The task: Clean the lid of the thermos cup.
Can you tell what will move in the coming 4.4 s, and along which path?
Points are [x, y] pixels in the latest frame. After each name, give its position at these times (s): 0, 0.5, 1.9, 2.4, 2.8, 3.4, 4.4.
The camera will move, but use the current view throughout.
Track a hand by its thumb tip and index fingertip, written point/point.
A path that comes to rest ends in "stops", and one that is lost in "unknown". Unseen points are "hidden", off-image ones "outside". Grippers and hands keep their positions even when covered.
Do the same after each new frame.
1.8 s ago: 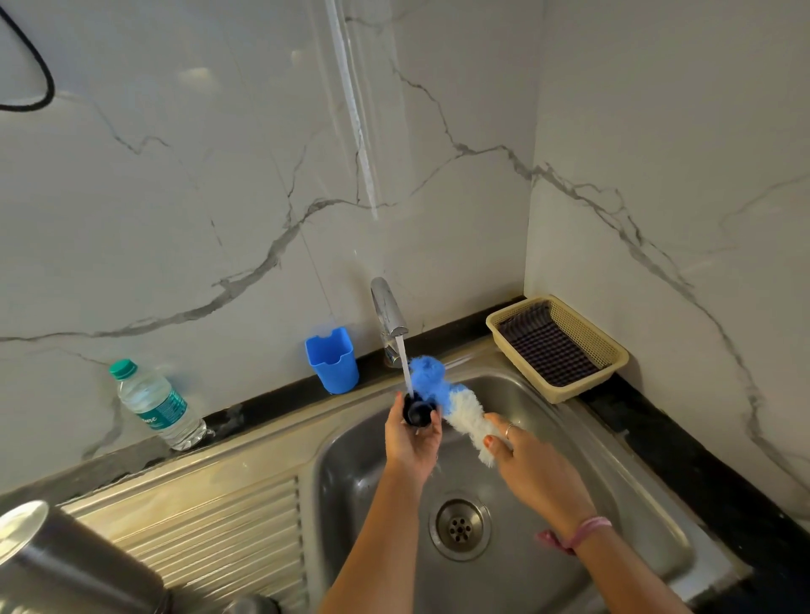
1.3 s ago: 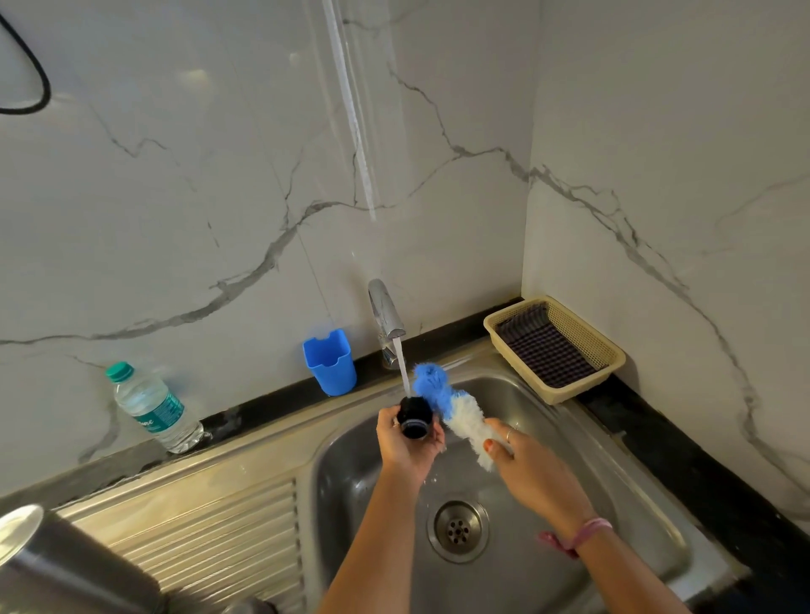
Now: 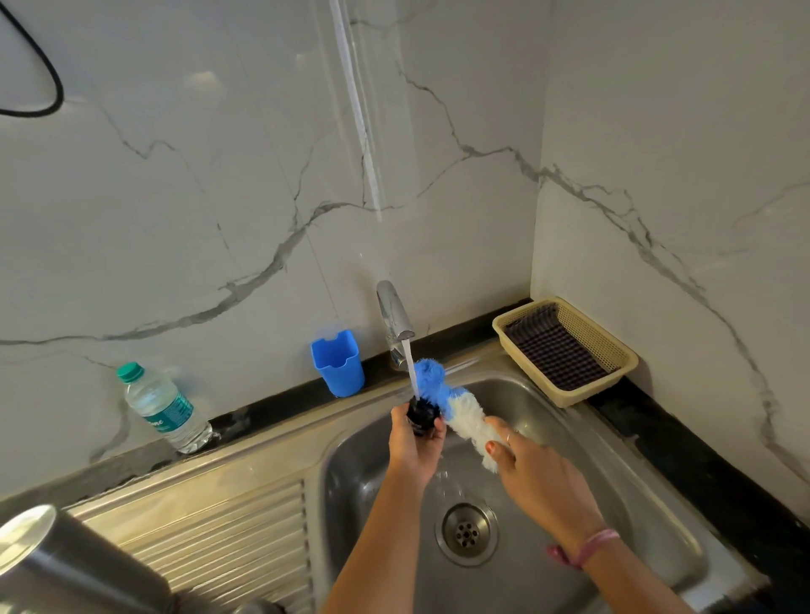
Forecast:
black thermos stopper lid: [423, 415] [421, 422] [426, 419] [425, 427] [413, 421] [406, 422] [403, 402]
blue and white bottle brush: [464, 413] [463, 422] [467, 419] [505, 461] [517, 466] [513, 469] [503, 452]
left hand: [416, 404]/[429, 401] [417, 407]/[427, 411] [422, 408]/[429, 413] [426, 404]/[424, 424] [435, 440]/[413, 414] [423, 444]/[400, 409] [413, 428]/[403, 382]
right hand: [492, 438]/[488, 408] [496, 441]/[490, 409] [494, 437]/[489, 408] [528, 478]/[523, 454] [538, 484]/[535, 458] [537, 487]/[534, 461] [523, 473]/[522, 451]

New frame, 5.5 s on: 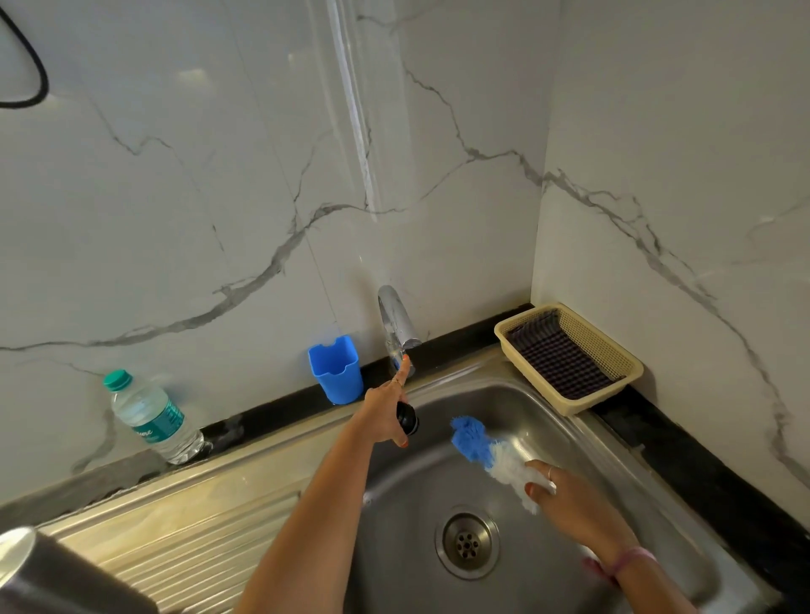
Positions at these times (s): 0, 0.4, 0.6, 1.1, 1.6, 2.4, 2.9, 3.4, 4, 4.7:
black thermos stopper lid: [405, 418] [406, 455] [403, 471] [370, 514] [272, 531] [233, 570] stops
blue and white bottle brush: [505, 461] [501, 465] [492, 471] [455, 499] [416, 526] [395, 523] [402, 523] [418, 522] [502, 482] [519, 440]
steel thermos cup cap: outside outside outside outside outside outside outside outside [374, 551] [412, 401]
left hand: [411, 447]/[402, 357] [415, 485]/[401, 396] [411, 503]/[386, 406] [374, 545]/[353, 438] [292, 550]/[251, 508] [264, 581]/[235, 569] outside/[219, 604] outside [401, 555]/[336, 492] [429, 399]/[403, 341]
right hand: [526, 484]/[522, 464] [527, 490]/[513, 480] [517, 497]/[507, 489] [482, 522]/[472, 496] [445, 549]/[437, 518] [421, 544]/[417, 516] [426, 545]/[422, 517] [441, 546]/[437, 519] [531, 506]/[522, 483] [547, 457]/[543, 433]

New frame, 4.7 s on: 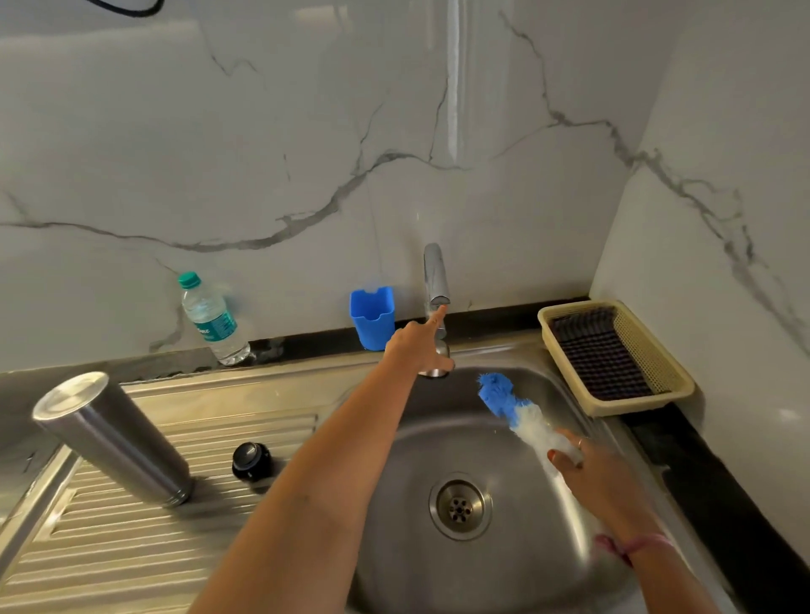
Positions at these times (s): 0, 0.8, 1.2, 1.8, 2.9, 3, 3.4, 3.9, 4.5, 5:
blue and white bottle brush: [530, 423] [536, 426] [542, 426] [545, 429] [539, 431] [538, 431] [533, 435] [532, 435] [501, 416] [488, 404]
steel thermos cup cap: [435, 361] [433, 364] [427, 361] [426, 364] [422, 373] [422, 373] [423, 368] [424, 371] [435, 395] [442, 393]
left hand: [452, 364]/[440, 303] [446, 365]/[437, 305] [441, 366]/[435, 308] [439, 367]/[434, 306] [432, 379]/[419, 310] [434, 378]/[414, 309] [438, 372]/[419, 312] [443, 377]/[417, 317] [435, 377]/[447, 395] [443, 371]/[452, 385]
right hand: [554, 446]/[557, 423] [557, 449]/[558, 436] [564, 450]/[564, 440] [568, 455]/[569, 445] [559, 458]/[562, 438] [560, 459]/[562, 439] [554, 462]/[560, 443] [551, 463]/[559, 442] [533, 436]/[530, 409] [521, 408]/[516, 413]

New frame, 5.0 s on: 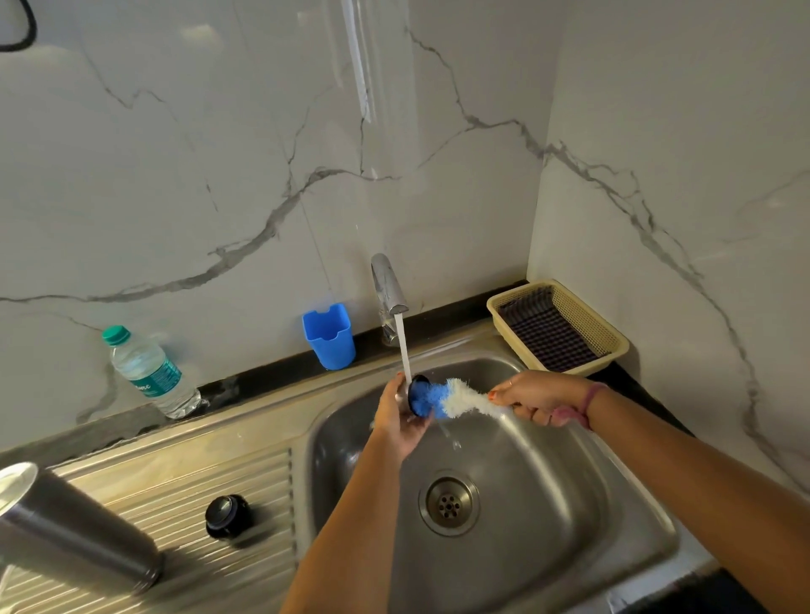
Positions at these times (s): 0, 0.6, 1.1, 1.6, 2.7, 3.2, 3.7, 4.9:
blue and white bottle brush: [459, 399] [449, 394] [444, 394] [448, 393] [449, 401] [449, 400] [451, 402] [444, 427]
steel thermos cup cap: [414, 398] [399, 386] [404, 385] [405, 395] [407, 400] [409, 403] [413, 402] [403, 406]
left hand: [410, 377]/[421, 388] [395, 364]/[406, 381] [402, 370]/[413, 377] [406, 371]/[413, 395] [407, 378]/[413, 383] [410, 376]/[416, 385] [410, 377]/[417, 385] [402, 387]/[407, 397]
right hand: [491, 396]/[487, 401] [477, 400]/[468, 380] [475, 399]/[471, 412] [505, 394]/[460, 369] [488, 400]/[468, 376] [507, 401]/[457, 383] [507, 402]/[468, 379] [464, 471]/[463, 436]

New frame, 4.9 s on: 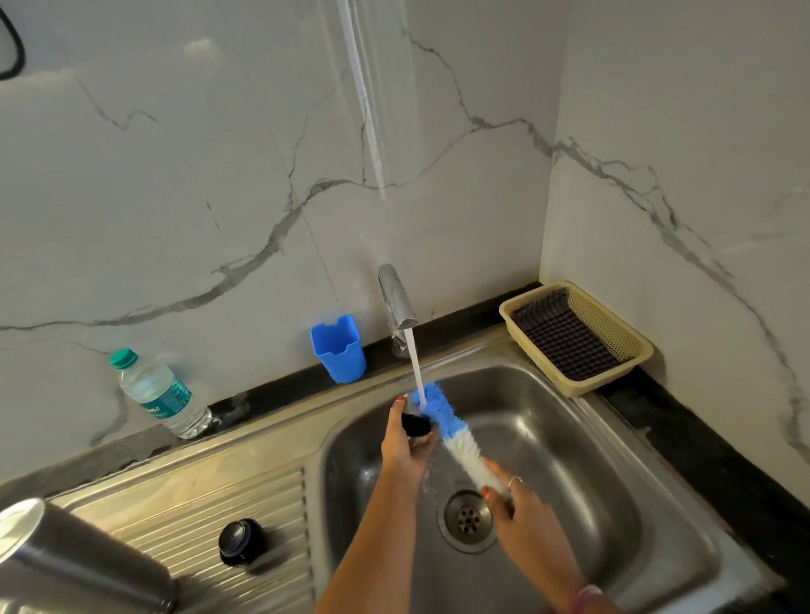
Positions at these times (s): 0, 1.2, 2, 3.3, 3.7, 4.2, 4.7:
blue and white bottle brush: [461, 443] [477, 416] [452, 427] [446, 430] [445, 428] [442, 448] [452, 442]
steel thermos cup cap: [416, 420] [438, 422] [424, 425] [429, 420] [424, 423] [428, 417] [416, 413]
left hand: [415, 401]/[420, 410] [420, 409]/[429, 409] [409, 406]/[423, 404] [420, 422]/[431, 412] [419, 420]/[432, 410] [417, 430]/[429, 419] [416, 427]/[422, 417]
right hand: [484, 490]/[481, 453] [505, 432]/[494, 404] [490, 461]/[474, 417] [487, 476]/[474, 429] [487, 484]/[468, 432] [484, 498]/[463, 447] [476, 492]/[475, 449]

